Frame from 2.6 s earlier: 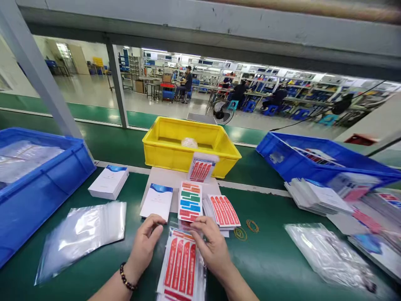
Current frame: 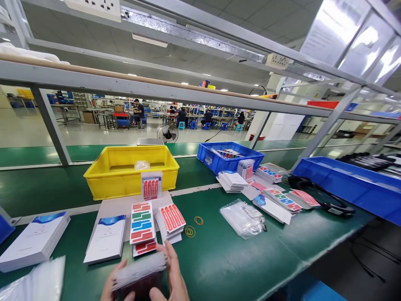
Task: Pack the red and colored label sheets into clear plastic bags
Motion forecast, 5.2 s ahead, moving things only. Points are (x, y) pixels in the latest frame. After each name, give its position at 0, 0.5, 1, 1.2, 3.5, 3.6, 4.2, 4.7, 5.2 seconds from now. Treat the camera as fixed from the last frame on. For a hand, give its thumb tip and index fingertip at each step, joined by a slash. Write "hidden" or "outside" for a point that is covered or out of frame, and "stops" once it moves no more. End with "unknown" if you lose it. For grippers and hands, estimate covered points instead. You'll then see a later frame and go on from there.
stack of bagged label sheets: (140, 278) (150, 268) (154, 186) (154, 190) stops
clear plastic bag: hidden hidden hidden hidden outside outside (109, 300) (110, 287) (113, 288)
right hand: (152, 294)/(165, 244) (165, 264)/(155, 254) (162, 186)/(160, 185) (161, 190)/(160, 187) (141, 259)/(135, 263) (141, 260)/(135, 264) (134, 273)/(126, 263) (134, 274)/(134, 275) (137, 270)/(141, 279)

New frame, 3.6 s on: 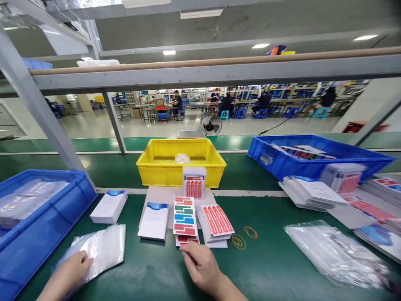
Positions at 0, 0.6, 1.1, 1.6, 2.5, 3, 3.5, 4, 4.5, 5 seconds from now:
clear plastic bag: (94, 253) (158, 278) (159, 267) (161, 270) (182, 284) (187, 295) (186, 295) (209, 277) stops
white card with blue top: (154, 221) (154, 221) (154, 221) (154, 221) (154, 221) (151, 221) (152, 223) (163, 249) (174, 268) (175, 268)
multicolored label sheet: (185, 216) (185, 216) (185, 216) (185, 216) (185, 216) (185, 216) (185, 216) (185, 216) (183, 217) (176, 261)
left hand: (94, 257)/(83, 268) (168, 258)/(159, 273) (178, 249)/(172, 262) (177, 255)/(171, 267) (173, 264)/(171, 266) (177, 290)/(179, 294) (179, 290)/(180, 297) (157, 235)/(174, 237) (170, 252)/(182, 263) (172, 240)/(181, 248)
right hand: (185, 255)/(179, 256) (178, 262)/(170, 249) (177, 263)/(178, 264) (180, 261)/(185, 271) (189, 270)/(194, 270) (156, 245)/(152, 230) (158, 239)/(159, 239) (179, 252)/(171, 248) (191, 228)/(186, 225) (200, 235)/(196, 237)

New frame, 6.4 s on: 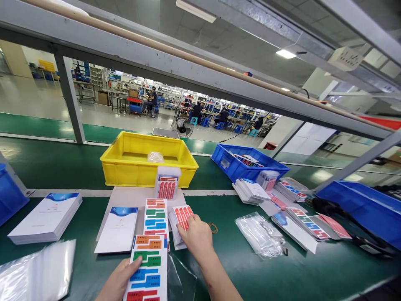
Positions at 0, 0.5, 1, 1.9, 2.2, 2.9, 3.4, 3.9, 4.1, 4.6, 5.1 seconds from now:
right hand: (181, 224)/(188, 224) (184, 221)/(189, 232) (185, 229)/(192, 231) (191, 237)/(190, 230) (189, 229)/(187, 232) (180, 239)/(184, 237) (181, 238)/(184, 237) (185, 222)/(184, 226) (185, 219)/(185, 210) (186, 221)/(185, 211) (187, 211)/(189, 210)

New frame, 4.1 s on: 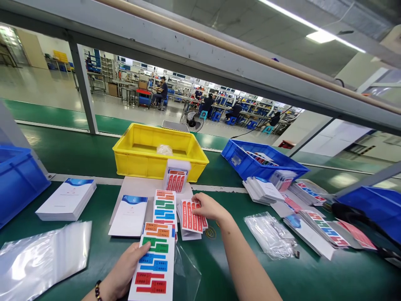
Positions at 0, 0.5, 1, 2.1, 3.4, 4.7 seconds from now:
clear plastic bag: (185, 273) (185, 273) (185, 273) (185, 273) (158, 280) (160, 268)
multicolored label sheet: (154, 260) (154, 261) (153, 261) (168, 231) (158, 283) (159, 267)
red label sheet: (192, 216) (191, 217) (193, 215) (164, 239) (157, 291) (160, 275)
left hand: (154, 241)/(152, 250) (155, 242)/(153, 251) (154, 241)/(155, 248) (159, 259)/(160, 262) (156, 251)/(152, 250) (155, 249)/(150, 259)
right hand: (194, 212)/(193, 203) (194, 214)/(194, 204) (196, 204)/(198, 204) (179, 223)/(179, 221) (171, 252)/(162, 245) (165, 251)/(163, 253)

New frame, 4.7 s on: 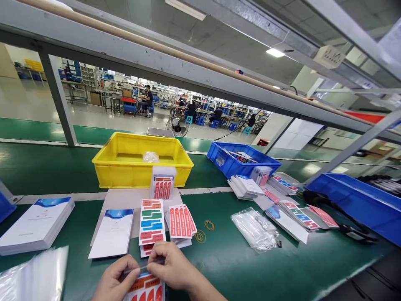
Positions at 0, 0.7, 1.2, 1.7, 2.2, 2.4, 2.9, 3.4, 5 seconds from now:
clear plastic bag: (145, 288) (146, 293) outside stops
multicolored label sheet: (146, 286) (146, 292) (147, 295) (147, 295) hidden hidden hidden hidden hidden
red label sheet: (145, 295) (147, 300) outside stops
clear plastic bag: (31, 280) (31, 280) (6, 299) outside outside outside (111, 290) (125, 285) hidden
left hand: (140, 266)/(136, 279) (135, 267)/(138, 261) (58, 273)/(55, 279) outside (125, 276)/(116, 296) (140, 259)/(130, 282) (139, 265)/(130, 283) (136, 270)/(126, 284) unknown
right hand: (152, 267)/(150, 269) (152, 271)/(149, 274) (160, 246)/(159, 253) (156, 248)/(156, 257) (133, 287)/(126, 267) (143, 275)/(132, 262) (142, 269)/(148, 280) (148, 256)/(150, 265) (117, 245)/(121, 244)

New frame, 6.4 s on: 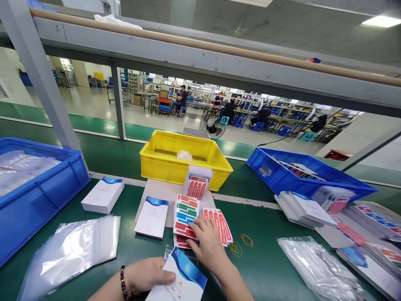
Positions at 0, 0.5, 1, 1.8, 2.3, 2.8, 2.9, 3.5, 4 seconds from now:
white card with blue top: (179, 281) (178, 282) (172, 267) (169, 269) (169, 271) (165, 275) (165, 277) (167, 279) (171, 275)
multicolored label sheet: (186, 217) (187, 216) (186, 220) (174, 255) (175, 258) (170, 266) (169, 268) (171, 273) (174, 272)
red label sheet: (216, 224) (216, 224) (216, 224) (214, 226) (194, 230) (172, 253) (174, 259) (176, 273) (176, 270)
left hand: (175, 278)/(185, 287) (176, 280)/(186, 286) (171, 241)/(182, 250) (171, 234)/(179, 242) (169, 231)/(181, 241) (173, 244)/(179, 244) (174, 248)/(181, 244) (177, 259)/(183, 261) (177, 257)/(183, 259)
right hand: (192, 237)/(189, 226) (192, 235)/(190, 229) (206, 234)/(199, 229) (220, 241)/(216, 233) (207, 243)/(197, 235) (181, 272)/(178, 276) (181, 272)/(179, 270) (192, 239)/(197, 250) (189, 244)/(191, 246)

